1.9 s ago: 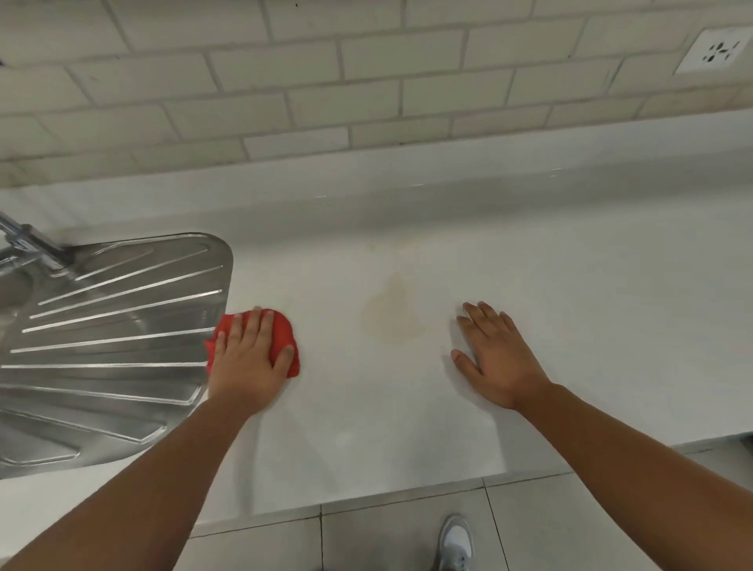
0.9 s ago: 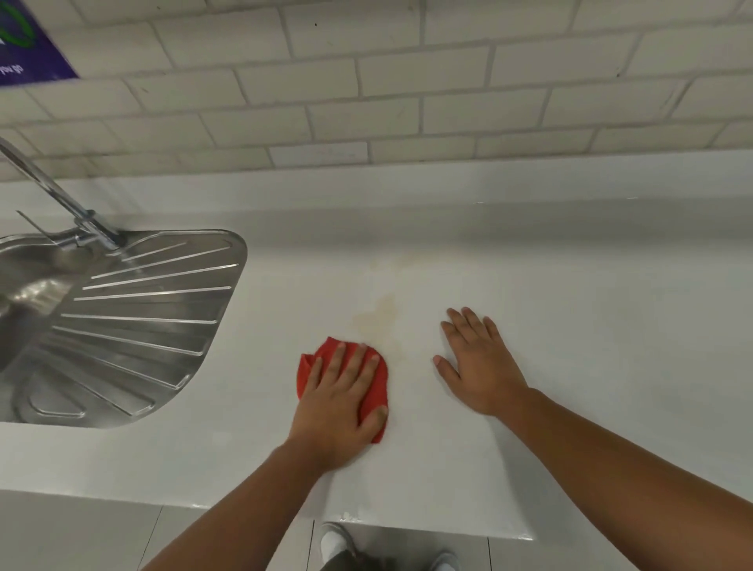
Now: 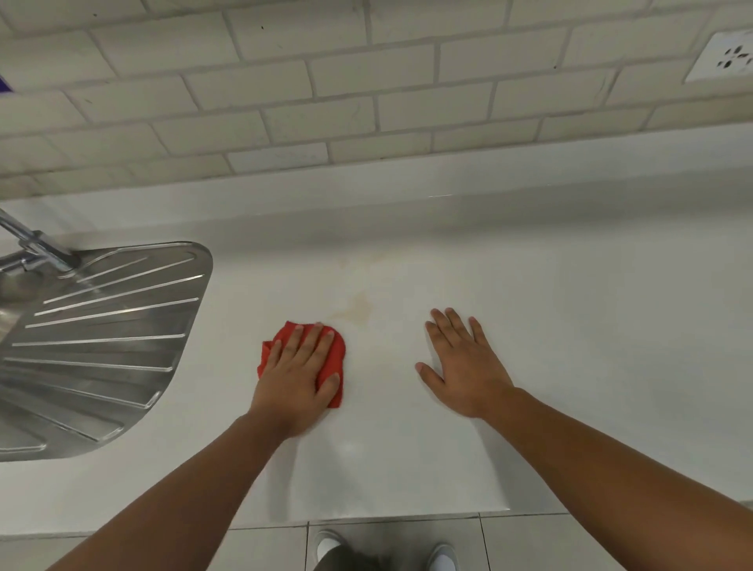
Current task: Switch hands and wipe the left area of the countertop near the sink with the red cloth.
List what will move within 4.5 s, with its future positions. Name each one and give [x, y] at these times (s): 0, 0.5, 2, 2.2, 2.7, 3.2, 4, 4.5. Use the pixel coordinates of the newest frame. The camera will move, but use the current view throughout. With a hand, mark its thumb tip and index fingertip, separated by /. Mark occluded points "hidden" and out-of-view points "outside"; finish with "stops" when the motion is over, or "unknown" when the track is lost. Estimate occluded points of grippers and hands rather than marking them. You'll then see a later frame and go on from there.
red cloth: [302, 363] [326, 384] [314, 313] [361, 327] [347, 297] [253, 330] [265, 311] [295, 254]
left hand: [334, 375]/[327, 332] [349, 407]/[353, 357] [346, 312]/[329, 285] [390, 337]/[386, 301] [377, 300]/[366, 270] [279, 337]/[272, 306] [283, 329]/[292, 294] [318, 258]/[315, 234]
right hand: [421, 361]/[430, 318] [422, 361]/[431, 318] [418, 331]/[425, 298] [418, 331]/[426, 297] [417, 331]/[426, 298] [380, 324]/[387, 296] [367, 314]/[391, 289] [364, 312]/[390, 285]

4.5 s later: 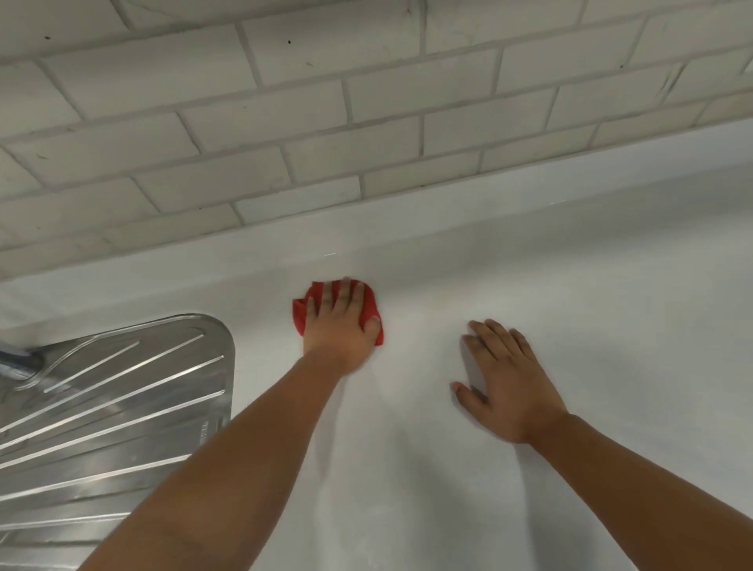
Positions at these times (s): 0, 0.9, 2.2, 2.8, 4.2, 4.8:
red cloth: [338, 313] [380, 346] [453, 275] [444, 283] [533, 271] [338, 282]
left hand: [371, 316]/[356, 285] [412, 362]/[406, 321] [488, 273]/[461, 250] [476, 285]/[453, 257] [392, 324]/[390, 302] [280, 359]/[268, 349]
right hand: [456, 382]/[468, 338] [456, 380]/[469, 334] [589, 312]/[576, 283] [603, 303]/[588, 268] [507, 274]/[510, 246] [316, 289]/[311, 261]

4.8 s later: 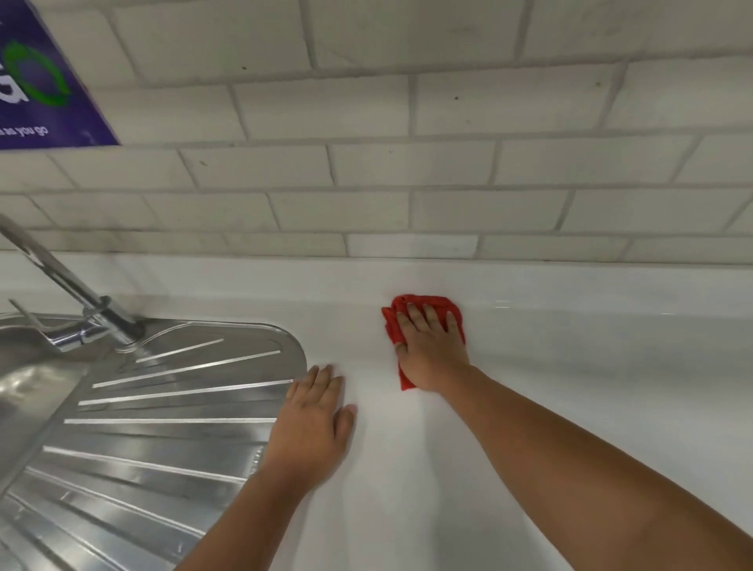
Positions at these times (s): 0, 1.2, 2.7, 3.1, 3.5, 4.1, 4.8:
red cloth: [424, 337] [509, 350] [389, 354] [392, 347] [622, 343] [622, 307] [677, 314]
left hand: [347, 406]/[336, 388] [364, 400]/[356, 364] [384, 348]/[383, 337] [423, 333]/[391, 317] [651, 343]/[639, 315] [632, 295]/[593, 285] [708, 313]/[669, 290]
right hand: [399, 339]/[401, 307] [477, 355]/[487, 323] [380, 371]/[380, 335] [621, 388]/[606, 350] outside outside outside

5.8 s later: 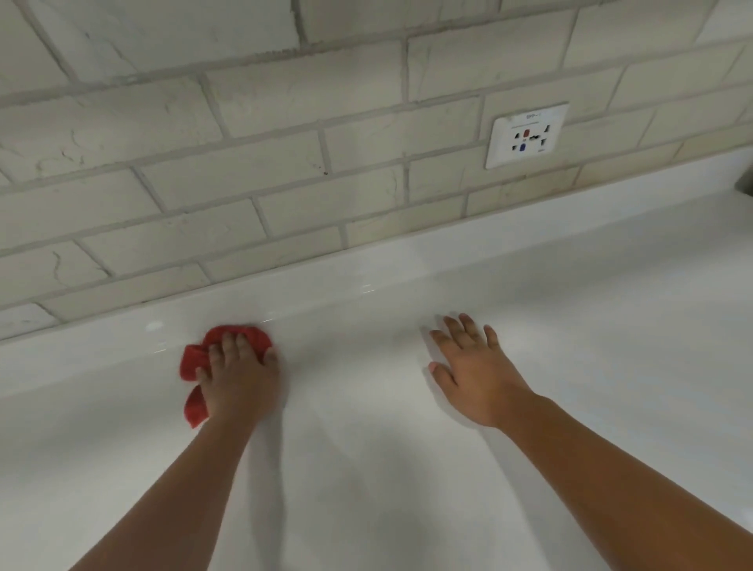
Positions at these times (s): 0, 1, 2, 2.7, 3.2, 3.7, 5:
red cloth: [225, 369] [219, 411] outside [200, 556] outside outside outside
left hand: [268, 350]/[237, 337] [256, 405]/[234, 380] outside/[144, 534] [249, 555]/[229, 494] outside outside outside
right hand: [438, 361]/[432, 324] [417, 433]/[422, 376] outside outside outside/[547, 565] outside/[629, 566] outside

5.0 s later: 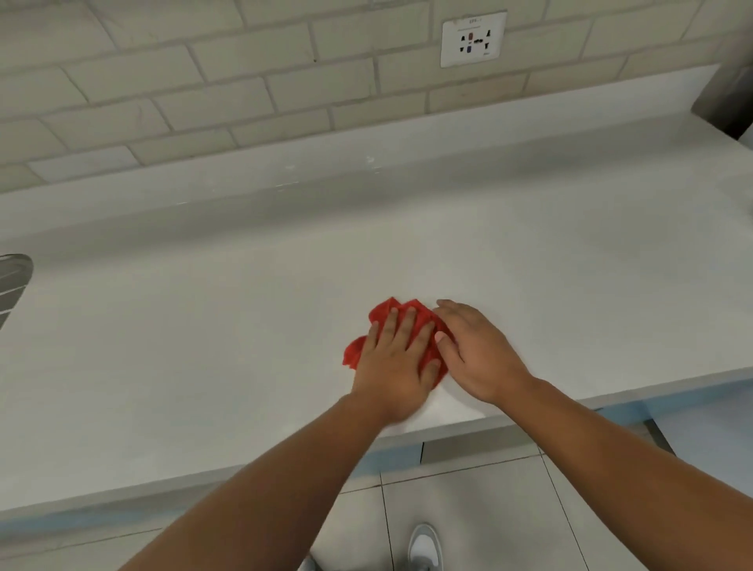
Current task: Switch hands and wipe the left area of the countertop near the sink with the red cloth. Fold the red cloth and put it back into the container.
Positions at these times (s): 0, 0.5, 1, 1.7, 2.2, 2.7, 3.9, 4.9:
red cloth: [398, 341] [379, 353] [294, 396] [217, 429] [75, 481] [5, 476] [427, 364] [512, 322]
left hand: [435, 354]/[426, 315] [165, 429]/[167, 408] [64, 520]/[65, 480] [64, 528]/[64, 479] [25, 498]/[23, 458] [18, 459]/[33, 428] [472, 341]/[441, 305] [519, 296]/[513, 285]
right hand: [440, 332]/[433, 307] [350, 371]/[371, 322] [270, 424]/[285, 363] [187, 444]/[215, 387] [77, 482]/[87, 423] [142, 444]/[162, 409] [571, 354]/[557, 326] [538, 292]/[545, 290]

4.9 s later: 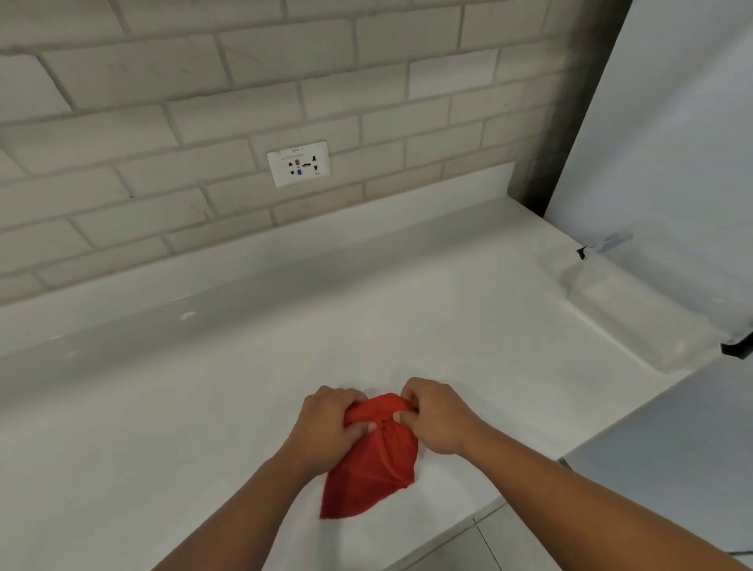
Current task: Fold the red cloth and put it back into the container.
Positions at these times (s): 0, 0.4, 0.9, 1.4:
red cloth: [373, 452] [534, 266] [674, 274] [650, 313]
left hand: [376, 420]/[371, 405] [525, 250]/[520, 235] [675, 257]/[664, 251] [638, 287]/[623, 284]
right hand: [393, 411]/[400, 406] [569, 250]/[575, 249] [708, 268]/[725, 264] [686, 290]/[676, 295]

